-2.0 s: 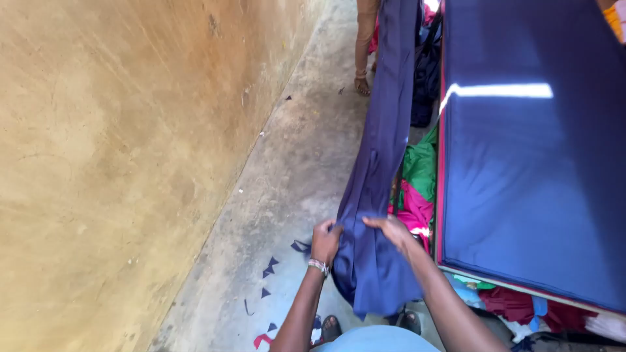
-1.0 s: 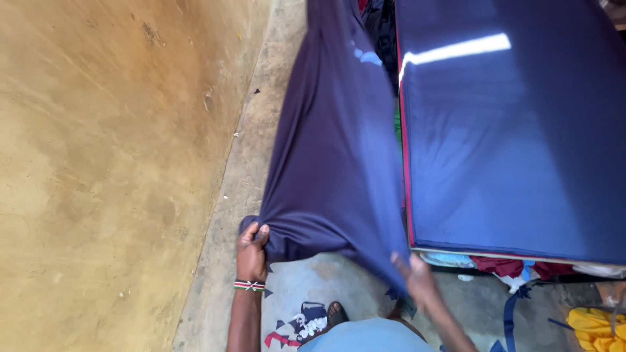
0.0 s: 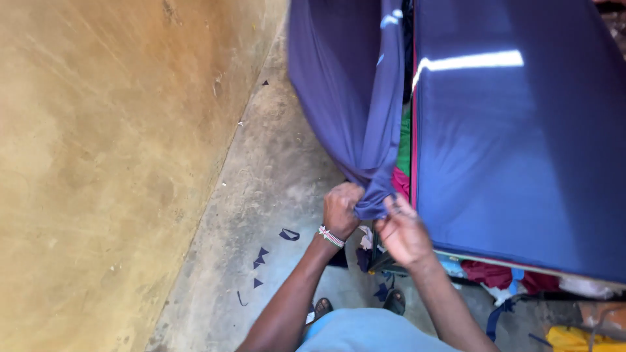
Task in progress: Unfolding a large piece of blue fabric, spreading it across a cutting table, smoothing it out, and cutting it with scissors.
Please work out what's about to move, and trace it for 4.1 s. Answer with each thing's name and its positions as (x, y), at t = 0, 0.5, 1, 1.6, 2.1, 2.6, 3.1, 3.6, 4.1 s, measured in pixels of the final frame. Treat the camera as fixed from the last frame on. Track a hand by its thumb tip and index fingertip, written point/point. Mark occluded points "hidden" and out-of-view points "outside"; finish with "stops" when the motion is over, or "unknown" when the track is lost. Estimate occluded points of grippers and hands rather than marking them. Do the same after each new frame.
navy blue fabric sheet: (350, 98) (369, 131) (356, 107) (373, 113) (380, 98) (384, 94) (379, 120) (371, 143) (376, 136)
left hand: (369, 198)/(366, 203) (368, 229)/(376, 207) (356, 193)/(357, 197) (374, 187)/(374, 181) (369, 199)/(371, 199) (367, 205)/(371, 208) (362, 208)/(365, 203) (359, 213)/(367, 217) (355, 213)/(355, 225)
right hand: (387, 201)/(385, 193) (392, 222)/(398, 222) (379, 215)/(383, 222) (376, 212)/(381, 209) (378, 212)/(375, 209) (378, 216)/(372, 212) (374, 220)/(372, 222) (368, 226)/(364, 226) (364, 230)/(370, 234)

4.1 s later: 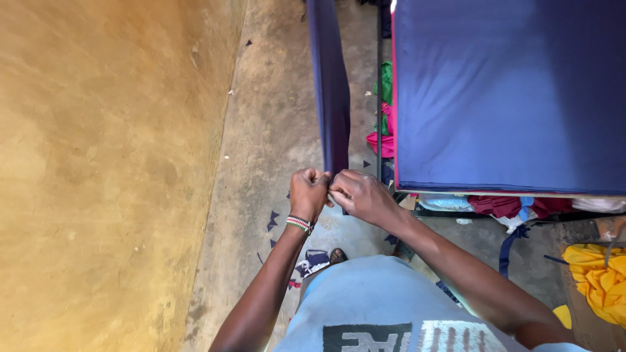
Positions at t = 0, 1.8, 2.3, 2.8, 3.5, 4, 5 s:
navy blue fabric sheet: (333, 88) (357, 32) (496, 44) (549, 52) (538, 81) (527, 96) (520, 88)
right hand: (332, 189)/(339, 192) (518, 128)/(523, 133) outside outside outside outside outside

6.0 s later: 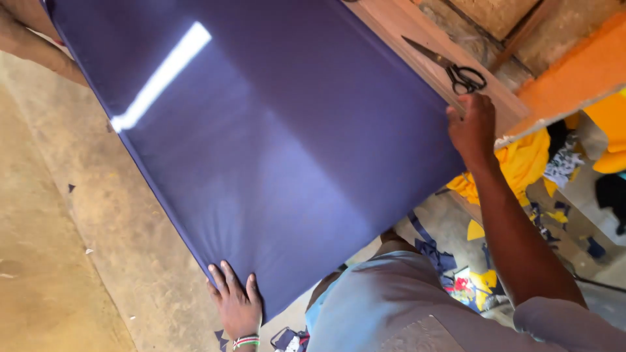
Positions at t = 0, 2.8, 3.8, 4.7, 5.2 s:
navy blue fabric sheet: (264, 137) (289, 15) (255, 126) (176, 256) (202, 219)
left hand: (252, 276)/(222, 262) (238, 279)/(212, 267) (236, 275)/(224, 262) (216, 293)/(225, 266) (232, 296)/(222, 274)
right hand: (450, 109)/(459, 98) (441, 126)/(439, 100) (449, 120)/(444, 94) (242, 330)/(220, 314) (254, 345)/(248, 348)

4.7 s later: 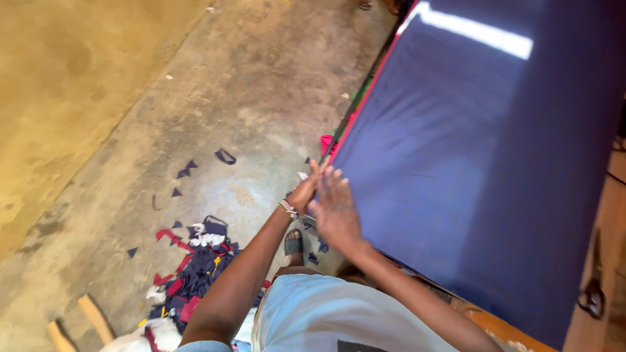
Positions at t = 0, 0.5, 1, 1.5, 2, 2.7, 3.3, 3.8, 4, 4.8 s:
navy blue fabric sheet: (484, 137) (490, 141) (518, 118) (522, 126) (514, 111) (480, 106) (485, 112) stops
navy blue fabric sheet: hidden hidden hidden hidden hidden hidden hidden outside outside (281, 61)
left hand: (313, 161)/(329, 157) (334, 180)/(330, 160) (333, 188)/(331, 168) (330, 185)/(318, 171) (329, 186)/(325, 168) (323, 191)/(320, 172) (304, 186)/(310, 184) (232, 211)/(230, 214) (214, 161)/(214, 175) (252, 176)/(258, 162)
right hand: (310, 203)/(317, 177) (320, 223)/(309, 218) (434, 214)/(459, 199) (435, 227)/(455, 209) (430, 227)/(448, 207) (346, 227)/(366, 214) (307, 223)/(321, 206) (292, 222)/(295, 215) (292, 195)/(310, 176) (252, 154)/(250, 162)

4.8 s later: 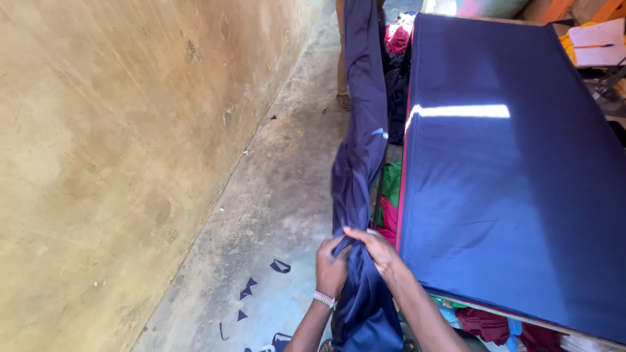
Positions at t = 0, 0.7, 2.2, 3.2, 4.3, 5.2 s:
navy blue fabric sheet: (362, 156) (333, 182) (342, 146) (357, 156) (357, 165) (359, 151)
left hand: (350, 248)/(352, 235) (268, 239)/(268, 249) (328, 222)/(324, 220) (332, 231)/(332, 235) (342, 259)/(333, 270) (353, 280)/(360, 282)
right hand: (345, 231)/(344, 238) (388, 321)/(392, 315) (356, 242)/(359, 239) (395, 265)/(392, 258) (378, 285)/(377, 293) (365, 293)/(364, 286)

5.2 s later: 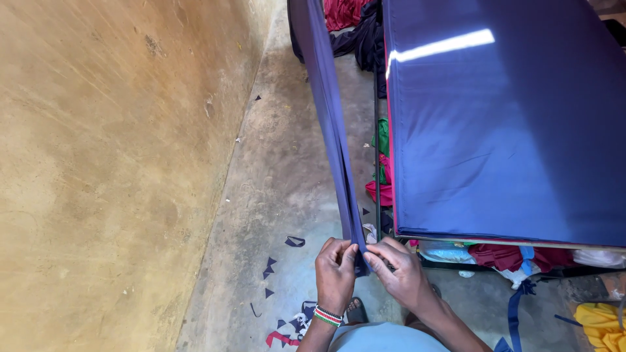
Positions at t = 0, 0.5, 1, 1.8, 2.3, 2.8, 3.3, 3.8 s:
navy blue fabric sheet: (329, 117) (327, 130) (324, 152) (351, 176) (360, 154) (337, 134) (346, 144) (319, 134)
left hand: (354, 245)/(361, 246) (349, 245)/(355, 247) (346, 254)/(351, 251) (340, 256)/(346, 251) (339, 255)/(344, 251) (323, 234)/(326, 247) (316, 211)/(324, 225) (298, 207)/(300, 229)
right hand: (366, 256)/(365, 249) (358, 258)/(355, 250) (358, 263)/(351, 258) (359, 263)/(351, 258) (355, 266)/(364, 275) (417, 230)/(412, 215) (364, 220)/(358, 215) (351, 236)/(350, 245)

